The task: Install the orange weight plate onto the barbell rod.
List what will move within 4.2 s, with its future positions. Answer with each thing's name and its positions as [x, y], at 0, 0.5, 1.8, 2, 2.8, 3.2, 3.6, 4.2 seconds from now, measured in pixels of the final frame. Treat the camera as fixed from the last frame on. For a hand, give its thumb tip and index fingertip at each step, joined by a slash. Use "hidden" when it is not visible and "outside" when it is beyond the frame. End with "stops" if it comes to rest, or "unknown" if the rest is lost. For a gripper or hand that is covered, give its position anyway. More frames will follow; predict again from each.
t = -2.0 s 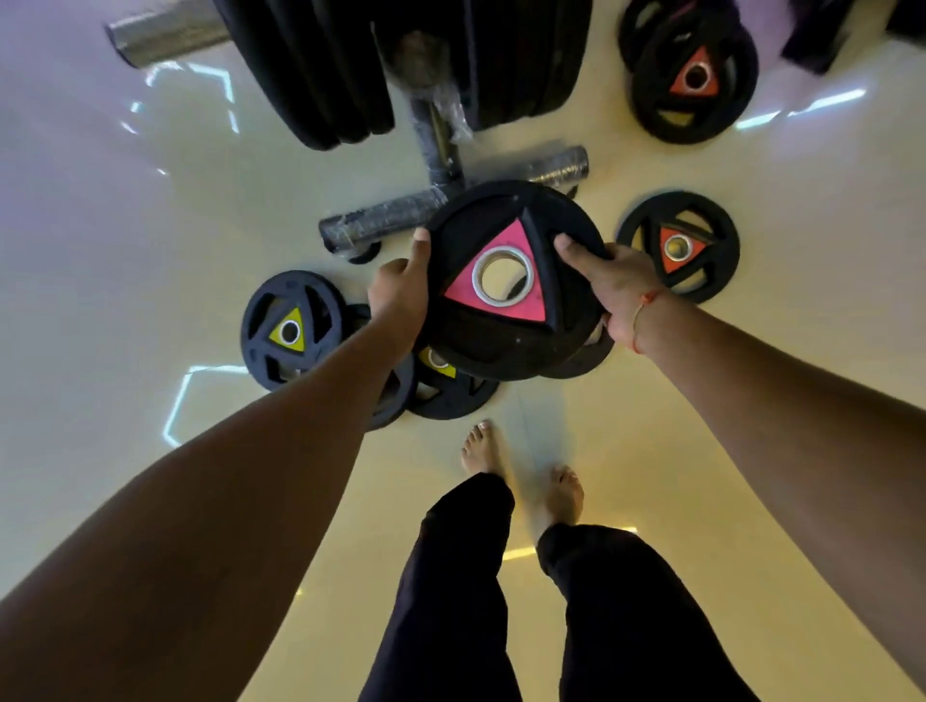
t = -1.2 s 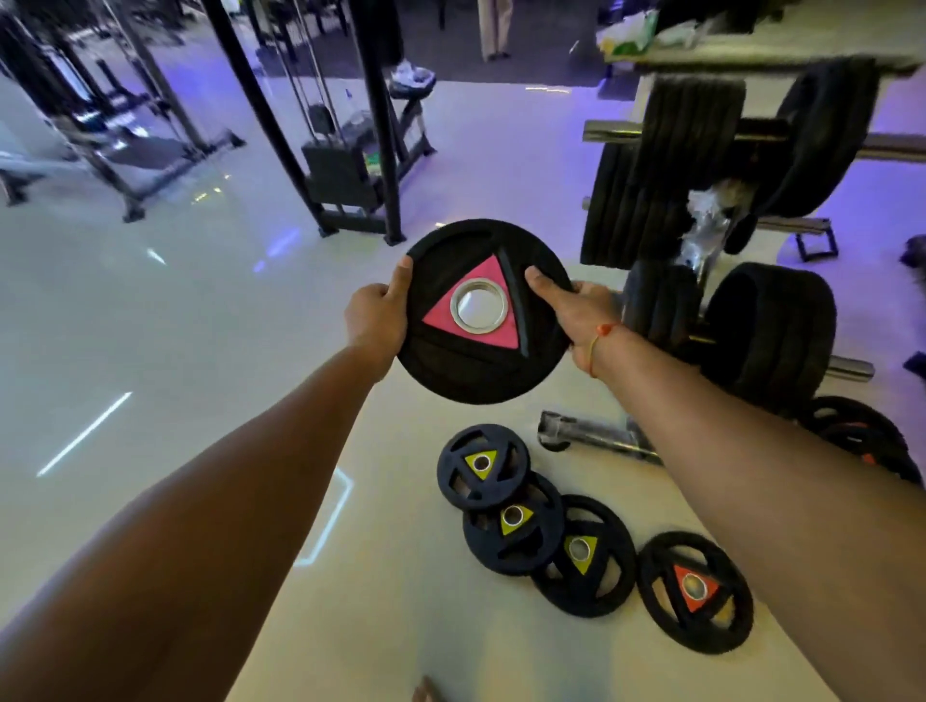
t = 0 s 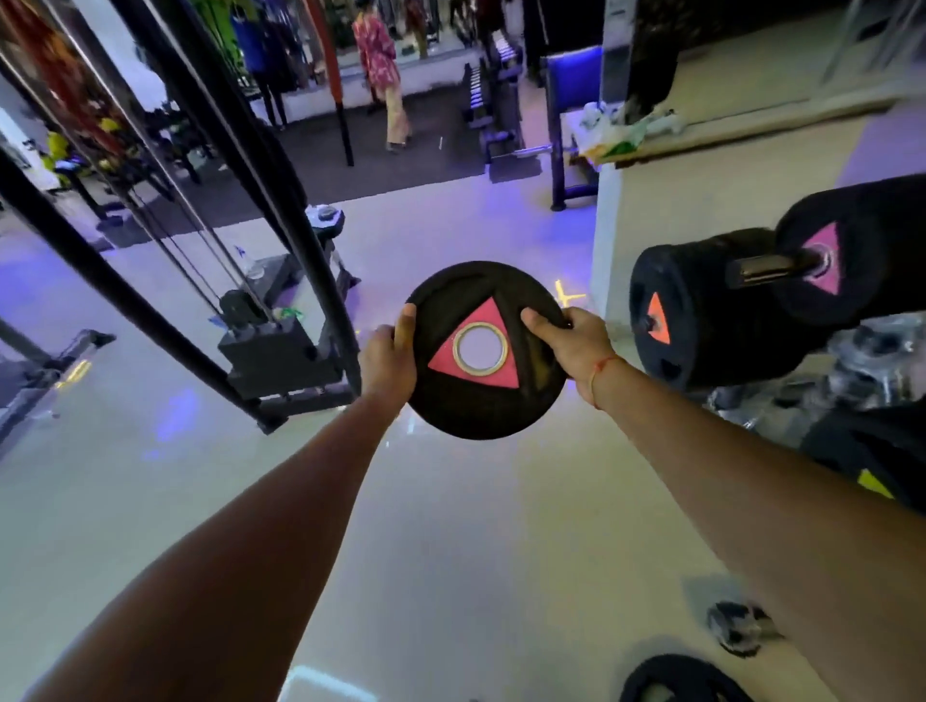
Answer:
black weight plate with pink triangle: [480, 349] [601, 260] [734, 241] [752, 231] [774, 224] [757, 200] [770, 238] hidden
left hand: [405, 304]/[409, 345] [562, 209]/[557, 247] [738, 235]/[738, 228] [752, 227]/[756, 207] [775, 215]/[775, 199] [842, 233]/[854, 225] [924, 481]/outside outside
right hand: [521, 313]/[538, 329] [651, 246]/[662, 262] [776, 265]/[810, 272] [800, 249]/[839, 257] [831, 256]/[865, 261] [812, 313]/[865, 327] [883, 588]/outside outside

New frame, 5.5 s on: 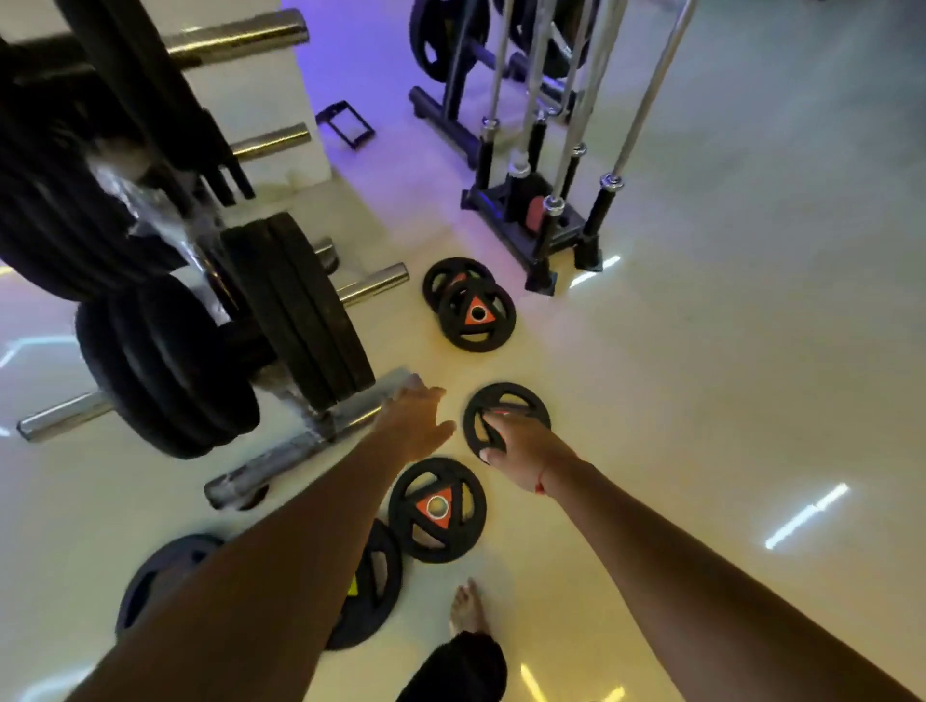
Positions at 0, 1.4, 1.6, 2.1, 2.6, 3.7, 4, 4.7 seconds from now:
black weight plate with orange triangle: [437, 508] [437, 505] [438, 506] [453, 494] [509, 411] [521, 50] outside outside
left hand: [455, 420]/[439, 390] [407, 488]/[391, 492] [407, 488]/[392, 491] [422, 472]/[409, 473] [466, 382]/[445, 392] [449, 22]/[425, 44] outside outside
right hand: [481, 447]/[487, 410] [469, 496]/[481, 482] [471, 498]/[481, 483] [486, 483]/[494, 483] [547, 390]/[552, 392] [550, 24]/[556, 24] outside outside

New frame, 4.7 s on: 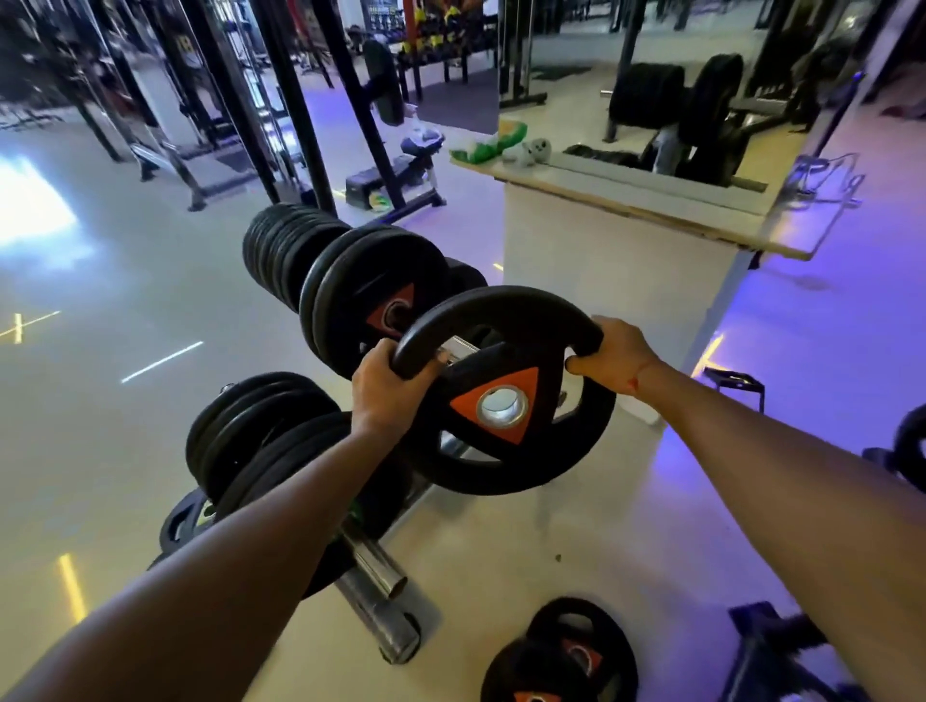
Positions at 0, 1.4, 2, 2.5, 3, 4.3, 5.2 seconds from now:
black weight plate with orange triangle: [502, 404] [487, 373] [475, 362] [412, 324] [412, 322] hidden hidden
black weight plate with orange triangle: [535, 695] [535, 695] [535, 695] [535, 695] [535, 695] [535, 695] outside
left hand: [442, 358]/[414, 361] [446, 368]/[409, 373] [440, 398]/[391, 390] [371, 354]/[333, 358] [369, 359]/[338, 370] [516, 644]/[506, 653] [501, 648]/[504, 681]
right hand: [570, 366]/[575, 351] [521, 310]/[521, 296] [494, 294]/[488, 278] [450, 274]/[449, 235] [448, 282]/[456, 252] [567, 665]/[580, 656] [578, 686]/[595, 700]

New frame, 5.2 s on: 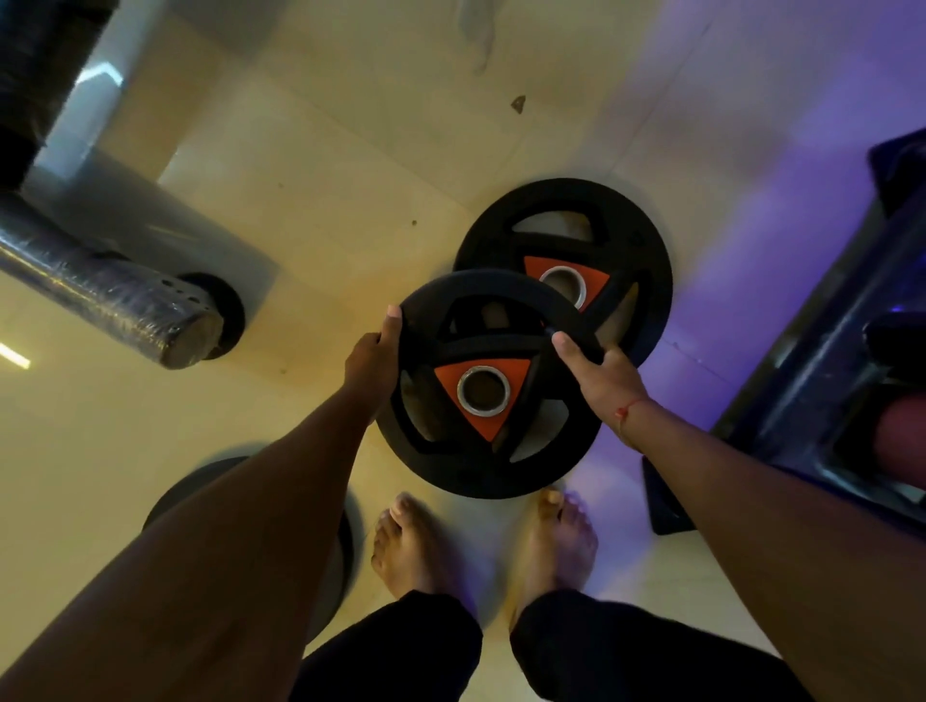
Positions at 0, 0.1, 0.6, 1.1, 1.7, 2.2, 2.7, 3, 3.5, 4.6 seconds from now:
black weight plate with orange triangle: [483, 391] [484, 399] [509, 491] hidden hidden hidden hidden hidden hidden hidden
left hand: [393, 300]/[415, 347] [386, 306]/[402, 358] outside/[184, 346] unknown

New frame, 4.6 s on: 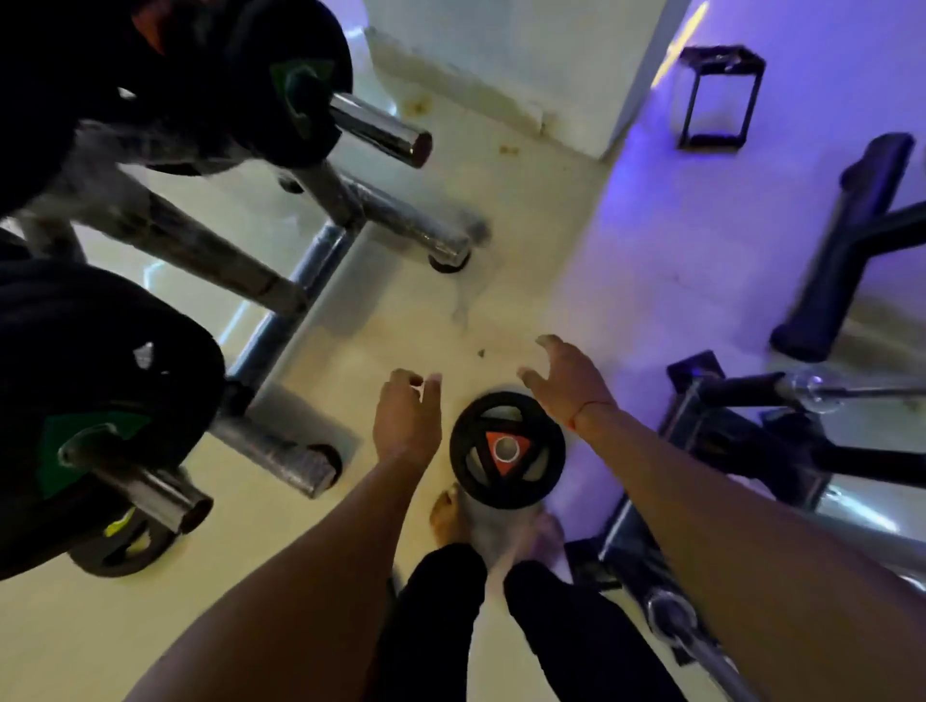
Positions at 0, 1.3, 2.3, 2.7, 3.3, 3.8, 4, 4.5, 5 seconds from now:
black weight plate with orange triangle: [506, 450] [503, 451] [534, 421] [509, 397] [154, 309] outside outside outside outside
left hand: [432, 368]/[420, 382] [486, 410]/[463, 407] [467, 378]/[449, 394] [379, 366]/[368, 386] unknown
right hand: [521, 370]/[539, 343] [545, 463]/[561, 462] [607, 390]/[621, 377] [594, 311]/[623, 286] [249, 27]/outside outside outside outside outside

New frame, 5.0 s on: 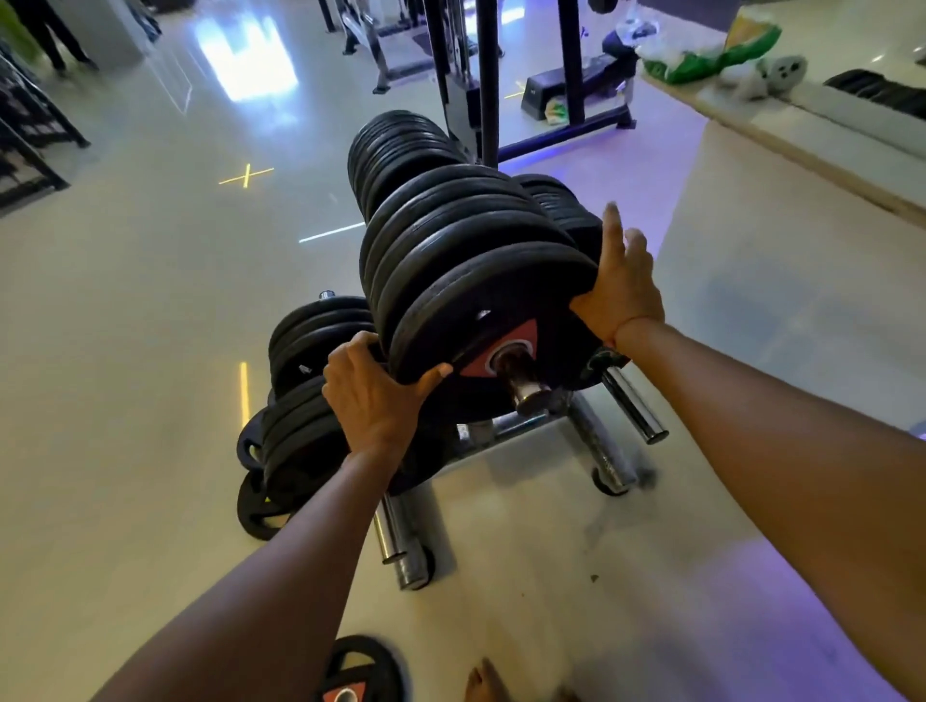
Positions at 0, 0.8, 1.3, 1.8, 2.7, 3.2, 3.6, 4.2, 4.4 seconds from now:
black weight plate with orange triangle: [509, 356] [461, 369] stops
black weight plate with orange triangle: [346, 696] [346, 696] [346, 696] [346, 696] outside outside outside outside [340, 695]
left hand: [446, 363]/[375, 339] [322, 464]/[298, 443] [230, 608]/[220, 585] [290, 659]/[282, 643] [317, 647]/[310, 667] [301, 624]/[297, 658] [238, 615]/[235, 635] [205, 601]/[225, 598] [254, 525]/[263, 542]
right hand: [571, 296]/[608, 209] [565, 433]/[610, 419] [314, 599]/[350, 571] [320, 662]/[347, 631] outside/[409, 694] outside outside outside outside/[512, 663]

